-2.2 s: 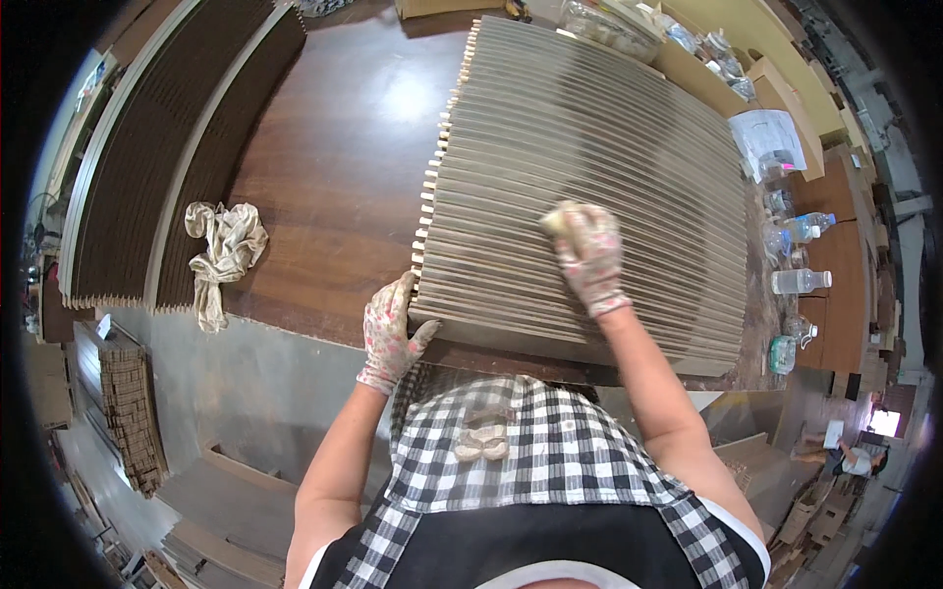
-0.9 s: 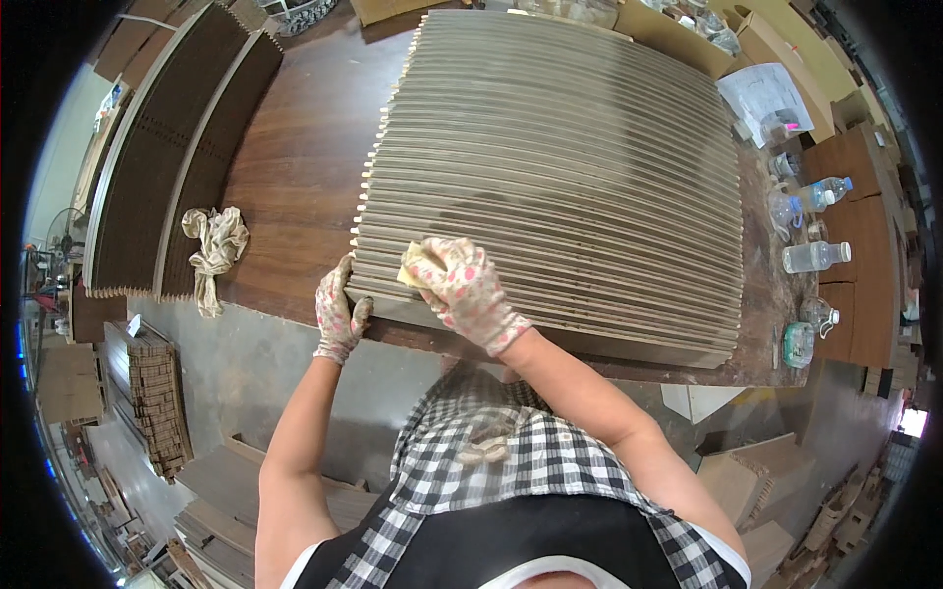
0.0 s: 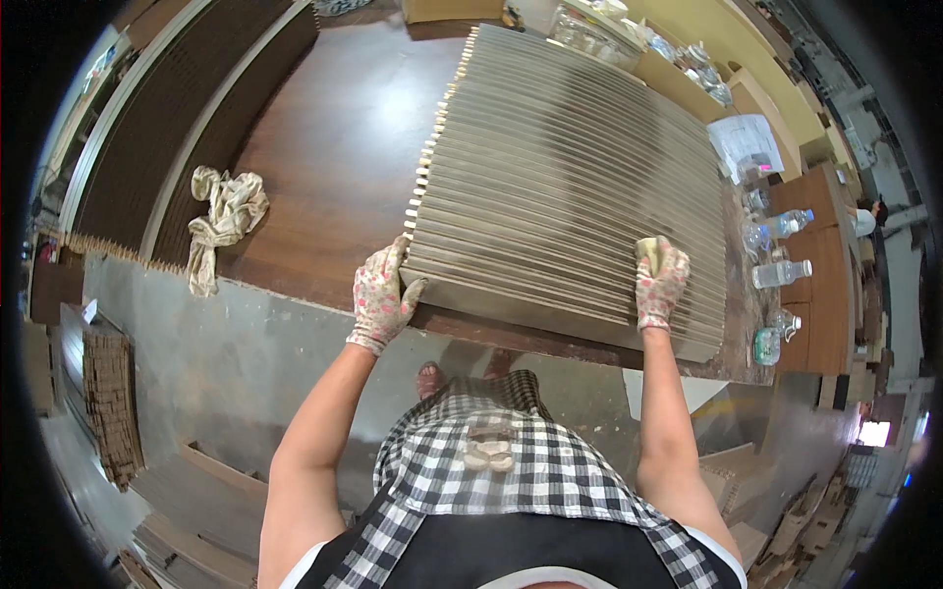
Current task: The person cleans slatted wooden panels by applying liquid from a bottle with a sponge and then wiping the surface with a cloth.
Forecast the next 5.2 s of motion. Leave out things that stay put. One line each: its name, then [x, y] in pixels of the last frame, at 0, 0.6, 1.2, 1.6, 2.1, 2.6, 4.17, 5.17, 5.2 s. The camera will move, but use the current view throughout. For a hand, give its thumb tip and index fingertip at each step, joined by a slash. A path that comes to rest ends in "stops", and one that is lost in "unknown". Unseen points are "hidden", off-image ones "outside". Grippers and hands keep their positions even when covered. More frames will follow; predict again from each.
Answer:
yellow sponge: [648, 252] [589, 243] [408, 221] [415, 242] [413, 252] [462, 244] [696, 332] [555, 298] [553, 297]
right hand: [648, 258]/[659, 240] [585, 250]/[598, 226] [415, 242]/[404, 216] [420, 260]/[409, 228] [421, 265]/[417, 237] [466, 256]/[461, 227] [689, 347]/[708, 334] [572, 314]/[578, 298] [557, 313]/[557, 297]

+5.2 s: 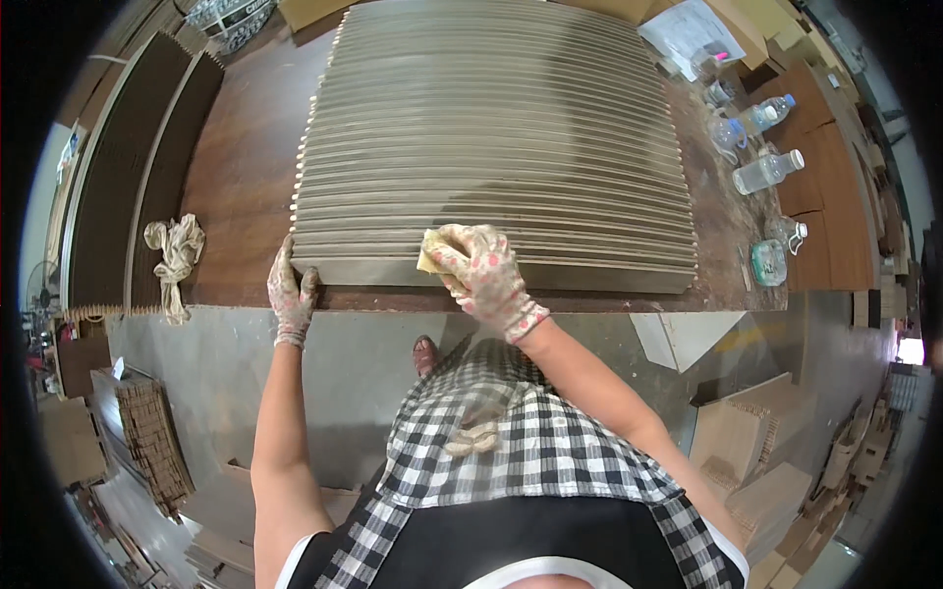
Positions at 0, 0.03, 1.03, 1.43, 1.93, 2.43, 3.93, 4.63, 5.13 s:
yellow sponge: [433, 252] [436, 251] [464, 232] [480, 207] [412, 212] [381, 217] [558, 194] [501, 162] [602, 151]
right hand: [463, 264]/[460, 245] [448, 267]/[439, 250] [470, 248]/[475, 221] [484, 222]/[477, 189] [423, 229]/[413, 197] [392, 234]/[381, 203] [554, 203]/[567, 184] [501, 176]/[507, 150] [600, 159]/[607, 138]

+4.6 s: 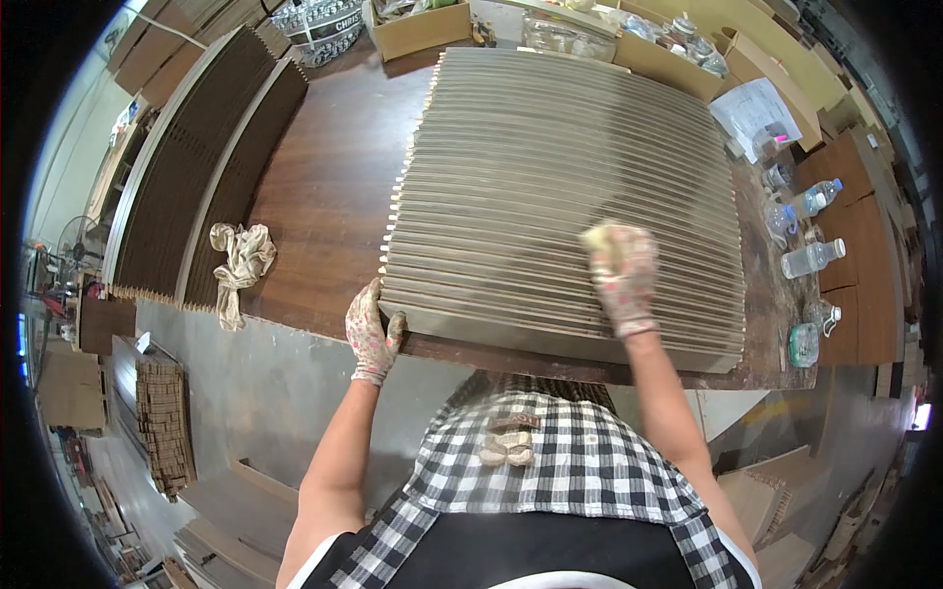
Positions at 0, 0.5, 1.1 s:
yellow sponge: [598, 240] [684, 239] [663, 202]
right hand: [596, 252]/[605, 229] [681, 246]/[690, 228] [662, 210]/[671, 189]

